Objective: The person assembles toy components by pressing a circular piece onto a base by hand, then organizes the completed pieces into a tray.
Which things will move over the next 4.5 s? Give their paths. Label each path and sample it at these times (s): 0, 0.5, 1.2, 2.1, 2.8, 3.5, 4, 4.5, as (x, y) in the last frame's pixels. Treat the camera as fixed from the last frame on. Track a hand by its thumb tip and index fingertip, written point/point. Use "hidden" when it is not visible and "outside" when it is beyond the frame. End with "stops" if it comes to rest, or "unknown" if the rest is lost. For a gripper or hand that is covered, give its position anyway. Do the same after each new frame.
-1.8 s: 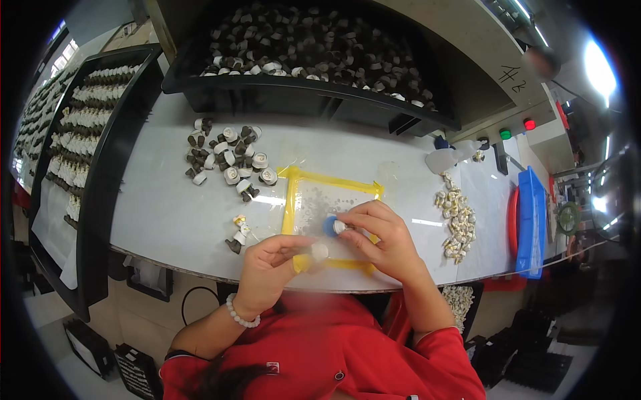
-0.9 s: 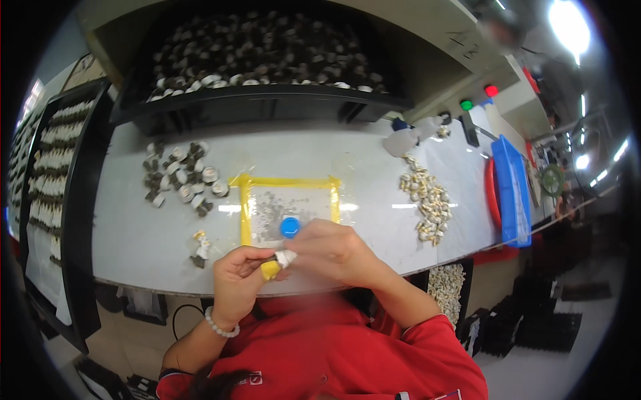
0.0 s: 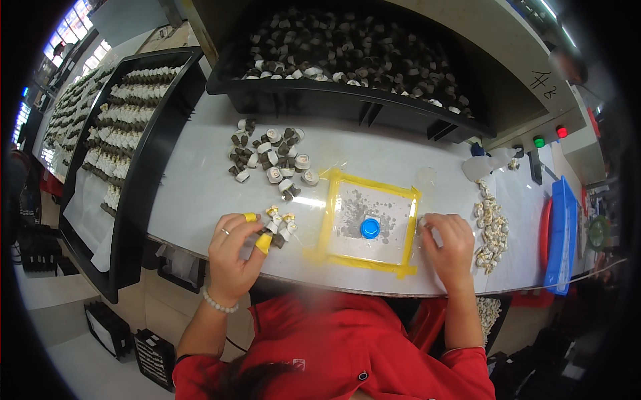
brown and white figurine base: (288, 190) (291, 190) (334, 248) (352, 252) (357, 263) (262, 228) (252, 230) (258, 223)
white and gold figurine top: (422, 222) (403, 239) (373, 225) (374, 248) (369, 259) (271, 212) (262, 213) (261, 207)
left hand: (259, 240)/(259, 225) (288, 196)/(288, 181) (327, 269)/(334, 243) (336, 252)/(343, 237) (346, 275)/(346, 254) (273, 241)/(262, 217) (259, 247)/(251, 217) (246, 238)/(251, 216)
right hand: (427, 228)/(431, 219) (410, 247)/(409, 235) (382, 238)/(376, 226) (377, 257)/(373, 237) (374, 266)/(371, 244) (397, 259)/(396, 246) (393, 252)/(392, 240) (393, 253)/(390, 240)

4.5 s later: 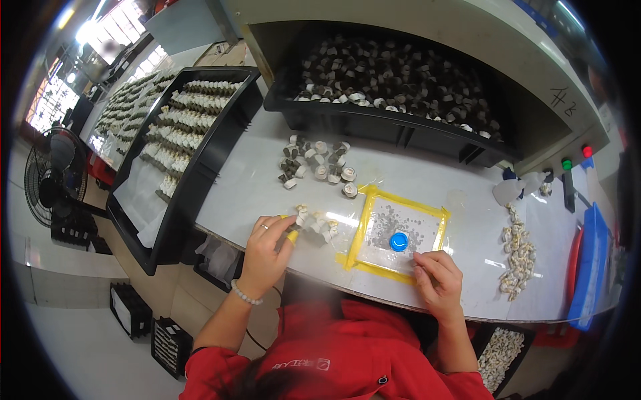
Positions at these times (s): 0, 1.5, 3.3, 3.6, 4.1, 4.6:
assembled chef figurine: (329, 230) (329, 230) (329, 230) (329, 230) (329, 230) (308, 218)
brown and white figurine base: (297, 225) (131, 156) hidden hidden hidden hidden
white and gold figurine top: (302, 213) (137, 152) hidden hidden hidden hidden
left hand: (286, 239)/(293, 219) (137, 160)/(128, 153) (142, 163)/(143, 149) (128, 169)/(129, 149) (280, 230)/(276, 203) (310, 229)/(314, 211)
right hand: (418, 268)/(416, 255) (427, 266)/(425, 256) (431, 263)/(429, 256) (428, 264)/(426, 257) (420, 263)/(418, 252) (423, 264)/(421, 255)

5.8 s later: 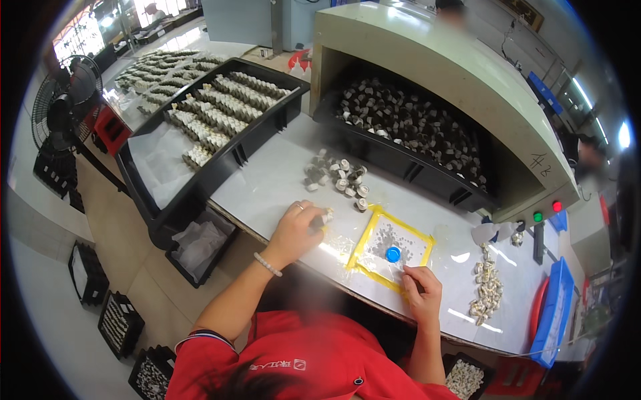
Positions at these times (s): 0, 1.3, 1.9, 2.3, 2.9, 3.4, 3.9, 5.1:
pile of white and gold figurine tops: (487, 288) (487, 288) (487, 288) (487, 288) (487, 288) (481, 296) (470, 278) (470, 263)
brown and white figurine base: hidden hidden hidden hidden (348, 206) (348, 206) (341, 209) (361, 255)
left hand: (319, 229)/(322, 212) (227, 81)/(231, 78) (219, 75)/(228, 65) (278, 219)/(290, 185) (318, 223)/(325, 189) (328, 215)/(345, 196) (333, 214)/(348, 204) (365, 266)/(372, 247)
right hand: (407, 278)/(406, 271) (413, 283)/(410, 278) (412, 284)/(411, 279) (402, 283)/(402, 276) (394, 286)/(393, 277) (471, 332)/(494, 318) (482, 301)/(496, 288) (420, 293)/(422, 278)

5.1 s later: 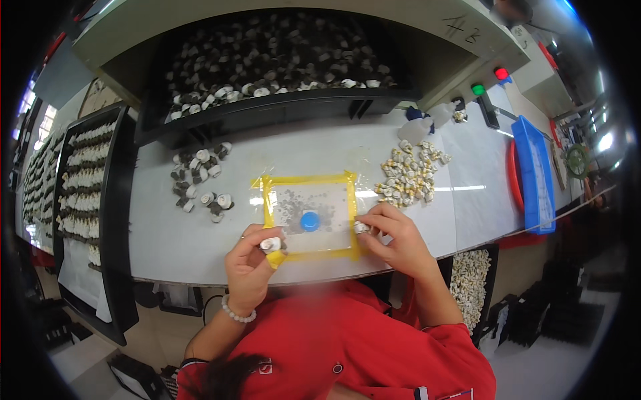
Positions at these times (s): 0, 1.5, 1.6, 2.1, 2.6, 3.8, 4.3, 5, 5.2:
brown and white figurine base: (271, 244) (267, 241) (272, 241) (286, 238) (293, 243) (226, 251) stops
white and gold figurine top: (362, 227) (302, 221) (300, 220) (300, 225) (294, 238) (235, 236) stops
brown and white figurine base: hidden hidden hidden hidden (220, 212) (222, 208) (230, 211) (246, 215) (249, 231)
white and gold figurine top: hidden hidden hidden hidden (387, 218) (339, 227) (337, 231) (313, 221) (312, 221)
left hand: (282, 254)/(277, 230) (278, 250)/(279, 229) (277, 247)/(281, 227) (290, 248)/(289, 232) (296, 254)/(296, 238) (229, 211)/(219, 192) (239, 205)/(226, 183) (245, 225)/(244, 204) (248, 241)/(255, 217)
right hand: (365, 236)/(358, 220) (328, 228)/(318, 216) (326, 227)/(315, 216) (328, 233)/(315, 216) (323, 248)/(309, 232) (349, 236)/(344, 218) (350, 233)/(338, 225) (328, 223)/(317, 216) (328, 223)/(317, 217)

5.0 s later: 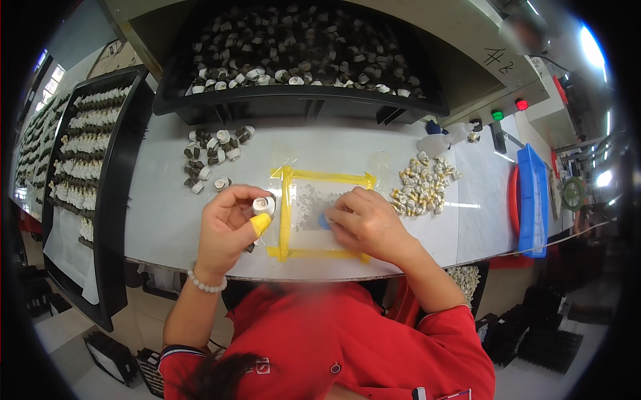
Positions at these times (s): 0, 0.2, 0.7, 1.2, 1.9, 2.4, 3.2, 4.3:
brown and white figurine base: (262, 206) (264, 223) (308, 241) (315, 245) (223, 231) (246, 240) stops
white and gold figurine top: (329, 219) (326, 219) (336, 230) (328, 243) (231, 219) (249, 226) stops
brown and white figurine base: hidden (235, 200) (235, 200) (235, 200) (235, 200) (235, 200) hidden (289, 239)
white and gold figurine top: hidden hidden hidden hidden (399, 209) (376, 213) (366, 208) (329, 220)
left hand: (262, 217)/(262, 194) (266, 234)/(273, 209) (300, 248)/(299, 234) (307, 252)/(307, 239) (222, 244)/(215, 228) (238, 252)/(239, 234) (231, 205)/(232, 195) (281, 252)/(279, 228)
right hand: (341, 223)/(332, 215) (341, 223)/(332, 215) (342, 236)/(333, 218) (336, 249)/(327, 231) (404, 217)/(403, 207) (388, 228)/(386, 214) (376, 217)/(368, 202) (341, 226)/(331, 214)

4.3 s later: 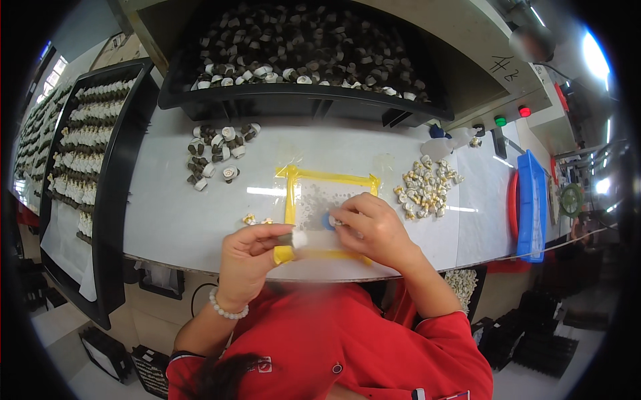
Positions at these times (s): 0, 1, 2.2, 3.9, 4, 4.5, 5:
brown and white figurine base: (294, 239) (321, 244) (240, 235) stops
white and gold figurine top: (334, 220) (333, 242) (242, 219) stops
brown and white figurine base: (230, 174) (230, 174) (230, 174) (322, 239) (322, 240) (322, 245) (206, 226)
white and gold figurine top: hidden hidden (361, 220) (340, 235) (337, 235) (332, 241) (213, 212)
left hand: (286, 251)/(284, 227) (311, 253)/(313, 237) (229, 199)/(224, 175) (314, 254)/(315, 228) (315, 254)/(316, 228) (314, 255)/(321, 233) (204, 237)/(203, 220)
right hand: (345, 227)/(335, 214) (341, 250)/(328, 232) (365, 229)/(362, 218) (343, 243)/(339, 224) (342, 244)/(337, 224) (341, 250)/(334, 232) (408, 201)/(400, 193)

